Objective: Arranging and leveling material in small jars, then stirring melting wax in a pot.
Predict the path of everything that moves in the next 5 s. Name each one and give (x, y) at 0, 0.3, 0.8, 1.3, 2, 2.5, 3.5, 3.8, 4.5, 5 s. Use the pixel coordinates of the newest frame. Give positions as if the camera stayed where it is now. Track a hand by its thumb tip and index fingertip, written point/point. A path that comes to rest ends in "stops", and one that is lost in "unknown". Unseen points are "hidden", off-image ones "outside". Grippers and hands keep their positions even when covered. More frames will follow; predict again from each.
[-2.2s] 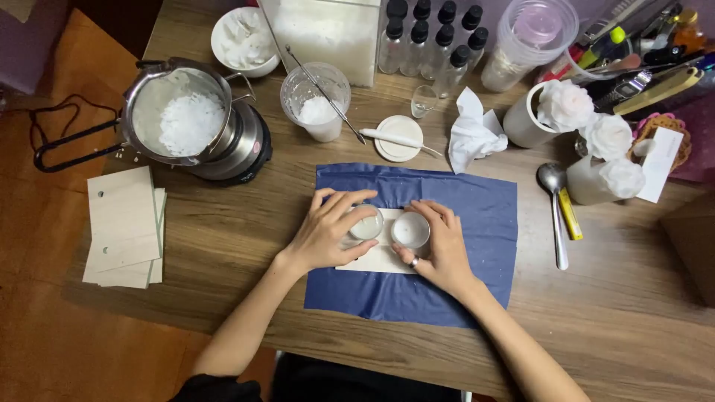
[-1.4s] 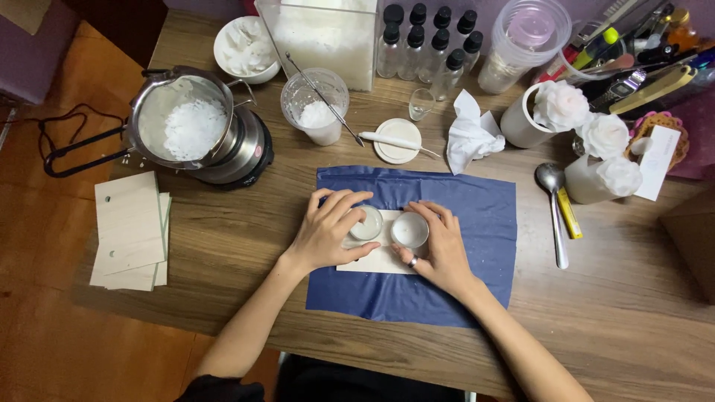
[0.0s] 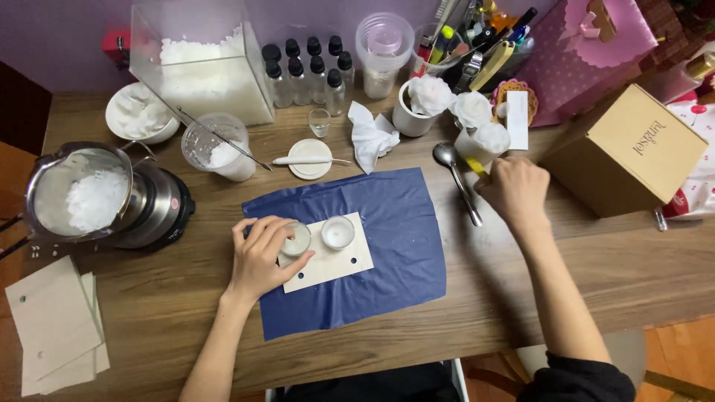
small glass jar of wax: (294, 239) (295, 240) (295, 240) (290, 240) (286, 242) (288, 243) (285, 239) (260, 235) (210, 242) (216, 228)
yellow utility knife: (478, 169) (472, 170) (407, 168) (277, 209) (277, 229) (277, 235) (283, 227) (256, 224) (203, 232) (211, 218)
left hand: (311, 248)/(293, 241) (311, 249)/(294, 242) (312, 250)/(294, 242) (307, 250)/(291, 238) (298, 262)/(265, 233) (304, 260)/(249, 222) (303, 249)/(269, 195) (280, 246)/(233, 193) (232, 251)/(186, 219) (237, 237)/(191, 206)
right hand: (487, 182)/(500, 180) (483, 189)/(494, 184) (418, 184)/(424, 177) (296, 221)/(302, 206) (291, 231)/(288, 220) (293, 236)/(289, 224) (341, 258)/(336, 204) (337, 256)/(332, 210) (335, 250)/(328, 209) (333, 245)/(328, 200)

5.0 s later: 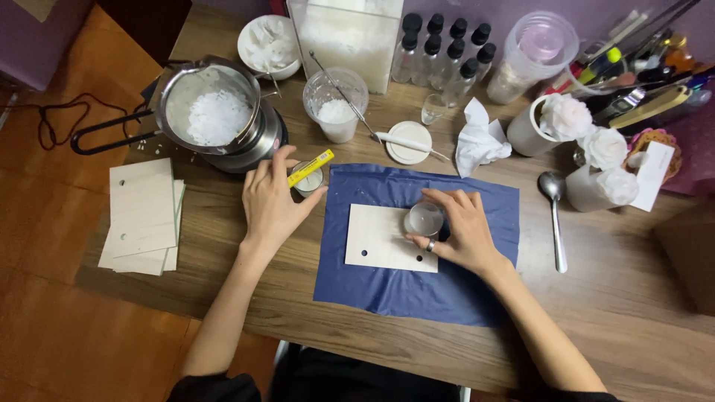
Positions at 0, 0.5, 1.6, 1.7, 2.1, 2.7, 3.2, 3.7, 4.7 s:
small glass jar of wax: (307, 179) (306, 175) (371, 197) (377, 202) (416, 197) (482, 174) (481, 170) (476, 166) (482, 176)
small glass jar of wax: (425, 220) (423, 173) (529, 177) (527, 176) (521, 177) stops
yellow utility knife: (311, 169) (308, 163) (381, 189) (390, 193) (435, 189) (504, 169) (502, 166) (498, 161) (505, 167)
pale wooden board with two holes: (392, 238) (392, 238) (392, 238) (392, 238) (394, 243) (424, 277) (506, 264) (519, 264) (538, 264)
left hand: (321, 194)/(294, 151) (322, 188)/(291, 149) (380, 214)/(362, 192) (388, 218)/(370, 197) (428, 218)/(414, 190) (488, 195)/(488, 163) (487, 189)/(487, 158) (485, 183)/(485, 150) (281, 267)/(283, 269)
right hand: (410, 236)/(424, 190) (409, 186)/(432, 136) (512, 188)/(541, 149) (512, 182)/(539, 149) (440, 255)/(443, 220) (461, 323)/(450, 263) (518, 309)/(536, 257) (471, 255)/(477, 246) (371, 135)/(365, 127)

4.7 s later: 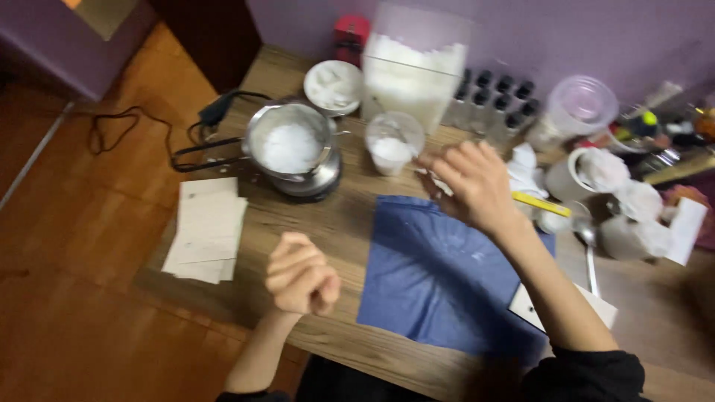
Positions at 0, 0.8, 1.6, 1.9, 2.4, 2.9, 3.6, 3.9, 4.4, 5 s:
thin metal stirring spatula: (400, 136) (376, 83) (301, 133) (304, 142) (300, 134) (293, 132) (300, 128) (304, 123) (318, 117) (314, 126)
left hand: (336, 282)/(332, 284) (215, 158)/(226, 166) (240, 159)/(225, 147) (240, 156)/(234, 151) (219, 156)/(225, 149) stops
right hand: (424, 171)/(419, 165) (349, 69)/(341, 53) (265, 125)/(273, 126) (278, 130)/(287, 132) (269, 119)/(279, 131) (266, 114)/(271, 127) (274, 107)/(280, 122) (279, 103)/(286, 115) (292, 95)/(300, 104) (284, 110)/(291, 119)

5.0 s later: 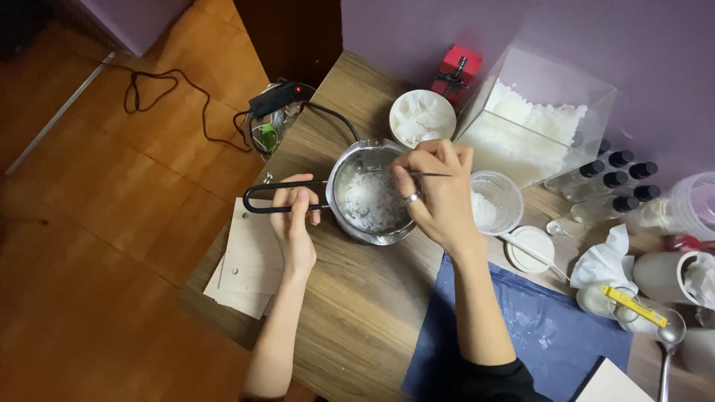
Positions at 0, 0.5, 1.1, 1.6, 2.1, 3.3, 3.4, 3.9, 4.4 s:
thin metal stirring spatula: (411, 173) (428, 168) (440, 176) (425, 179) (422, 170) (418, 172) (427, 169) (421, 173) (421, 174)
right hand: (398, 167)/(399, 173) (417, 161)/(417, 168) (429, 166)/(428, 175) (410, 173)/(410, 184) (412, 162)/(407, 172) (403, 164)/(407, 173) (407, 164)/(408, 173) (401, 168)/(404, 179) (408, 167)/(409, 180)

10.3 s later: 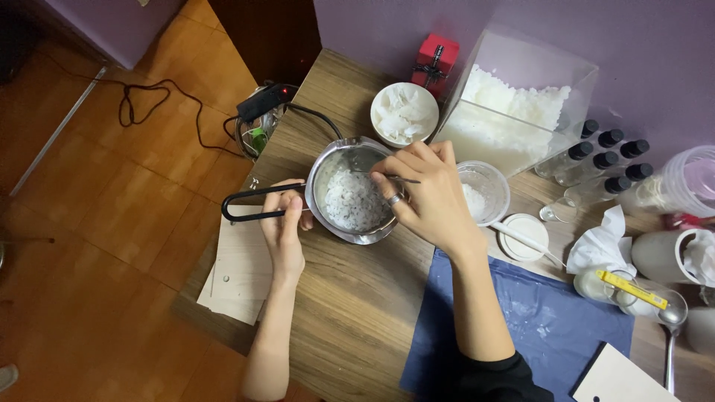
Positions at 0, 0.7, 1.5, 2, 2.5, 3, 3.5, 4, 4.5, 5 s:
thin metal stirring spatula: (387, 176) (376, 180) (377, 181) (378, 181) (399, 175) (412, 179) (410, 179) (425, 186) (400, 198) (382, 189)
left hand: (297, 198)/(301, 185) (296, 196)/(301, 188) (296, 193)/(303, 196) (293, 192)/(300, 196) (294, 196)/(301, 204) (311, 211)/(304, 187) (302, 207)/(302, 186) (302, 213)/(304, 188) (301, 205)/(302, 182) (293, 194)/(303, 174)
right hand: (373, 175)/(378, 181) (367, 180)/(372, 187) (364, 180)/(369, 186) (367, 180)/(371, 184) (382, 171)/(393, 191) (394, 175)/(400, 188) (390, 178)/(395, 189) (403, 186)/(406, 200) (388, 194)/(390, 201) (372, 188)/(372, 192)

